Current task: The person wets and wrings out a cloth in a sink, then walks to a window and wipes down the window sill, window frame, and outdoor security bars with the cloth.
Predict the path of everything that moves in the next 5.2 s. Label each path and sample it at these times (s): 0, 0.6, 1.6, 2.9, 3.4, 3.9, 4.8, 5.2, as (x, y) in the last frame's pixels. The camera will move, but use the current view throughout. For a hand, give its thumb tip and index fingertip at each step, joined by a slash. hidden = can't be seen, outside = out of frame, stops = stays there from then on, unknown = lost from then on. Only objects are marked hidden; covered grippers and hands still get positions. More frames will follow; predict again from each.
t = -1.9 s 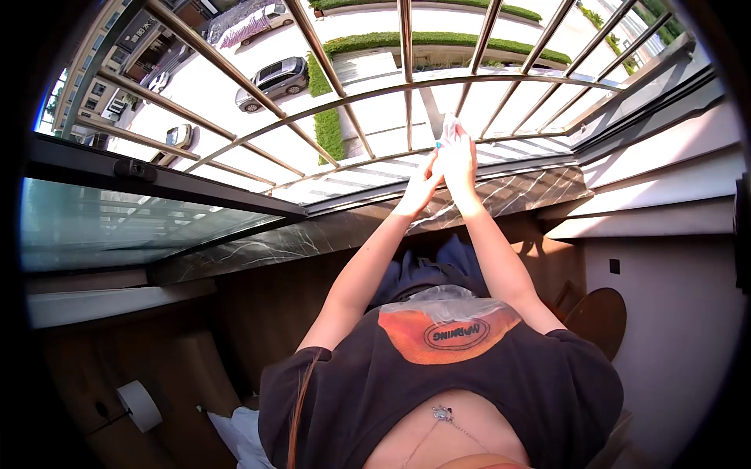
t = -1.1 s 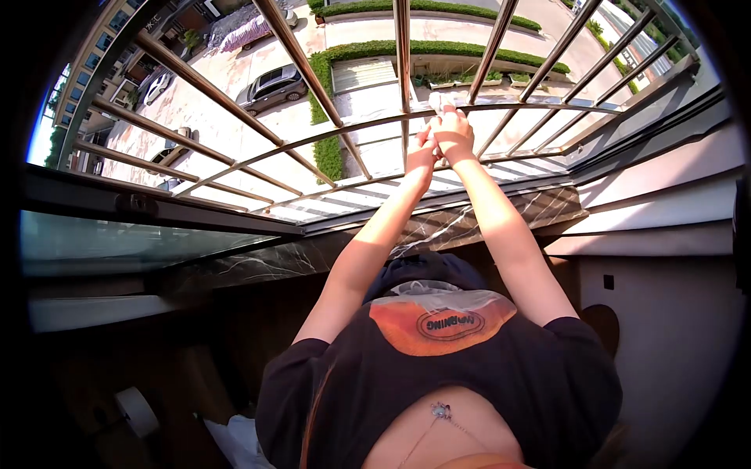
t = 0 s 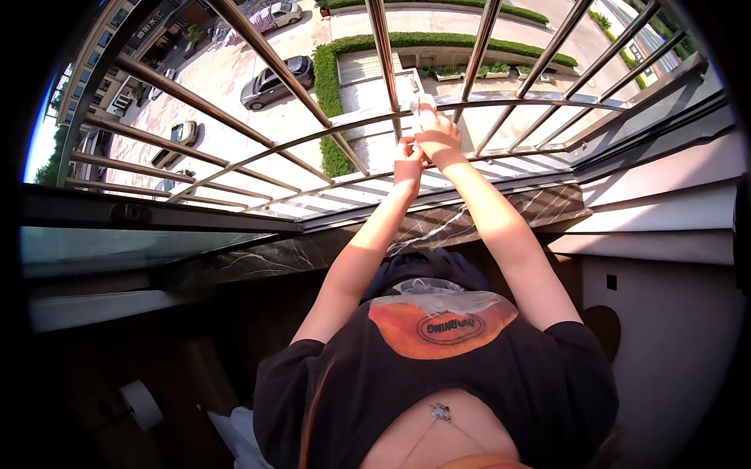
white cleaning cloth: (421, 108) (433, 107) (435, 111) (387, 116) (339, 130) (354, 129) (335, 135) (379, 124)
left hand: (423, 146)/(419, 138) (445, 150)/(446, 141) (443, 149)/(446, 144) (397, 153)/(394, 143) (345, 164)/(346, 157) (361, 160)/(365, 155) (349, 165)/(349, 164) (384, 155)/(385, 156)
right hand: (417, 123)/(423, 98) (437, 127)/(437, 103) (440, 125)/(440, 111) (390, 137)/(387, 112) (339, 148)/(343, 127) (357, 141)/(360, 123) (341, 145)/(335, 124) (377, 138)/(385, 126)

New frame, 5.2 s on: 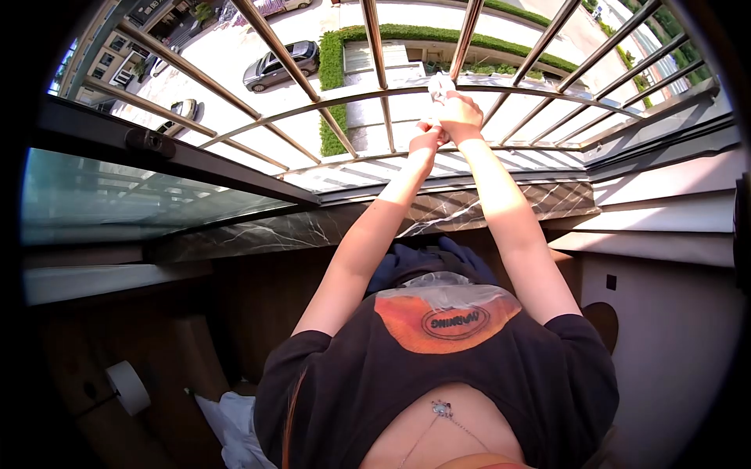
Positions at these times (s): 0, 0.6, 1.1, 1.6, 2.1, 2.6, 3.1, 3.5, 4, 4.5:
white cleaning cloth: (438, 93) (390, 99) (363, 112) (365, 103) (322, 105) (369, 101) (322, 103) (357, 108) (370, 102) (406, 102)
left hand: (438, 124)/(438, 125) (391, 133)/(388, 135) (374, 135)/(370, 136) (354, 127)/(351, 128) (325, 138)/(323, 139) (374, 131)/(371, 129) (324, 139)/(321, 140) (362, 129)/(363, 129) (376, 135)/(376, 135) (402, 116)/(402, 118)
right hand: (437, 105)/(443, 97) (386, 115)/(395, 91) (371, 117)/(367, 99) (354, 107)/(364, 101) (319, 119)/(326, 105) (369, 115)/(373, 105) (321, 115)/(326, 104) (359, 111)/(362, 107) (374, 119)/(375, 101) (406, 105)/(403, 85)

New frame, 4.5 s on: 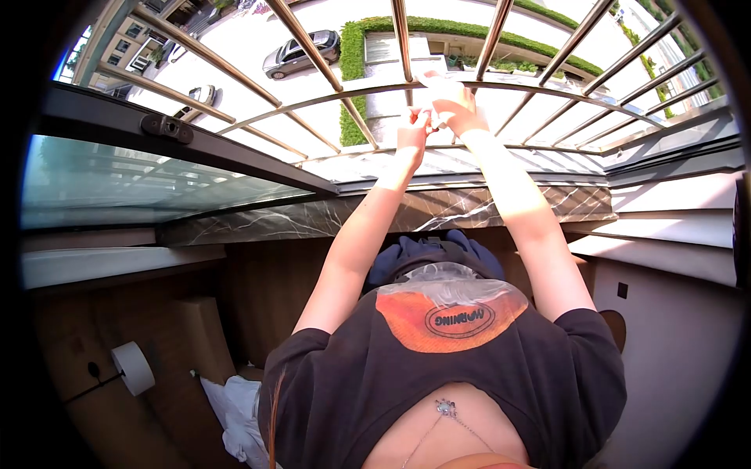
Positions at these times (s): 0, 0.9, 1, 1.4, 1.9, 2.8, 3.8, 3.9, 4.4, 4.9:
white cleaning cloth: (432, 96) (444, 126) (444, 121) (472, 123) (469, 129) (442, 75) (457, 70) (453, 74) (474, 120) (493, 154)
left hand: (427, 110)/(427, 112) (424, 117)/(434, 111) (427, 116)/(439, 110) (460, 112)/(461, 103) (468, 112)/(462, 110) (467, 94)/(471, 74) (472, 85)/(474, 79) (469, 84)/(464, 78) (476, 98)/(469, 89) (501, 144)/(500, 127)
right hand: (431, 99)/(429, 78) (438, 114)/(433, 114) (446, 115)/(437, 111) (475, 107)/(463, 102) (487, 101)/(486, 99) (509, 96)/(511, 86) (513, 103)/(511, 86) (512, 105)/(510, 86) (518, 111)/(516, 89) (520, 126)/(515, 119)

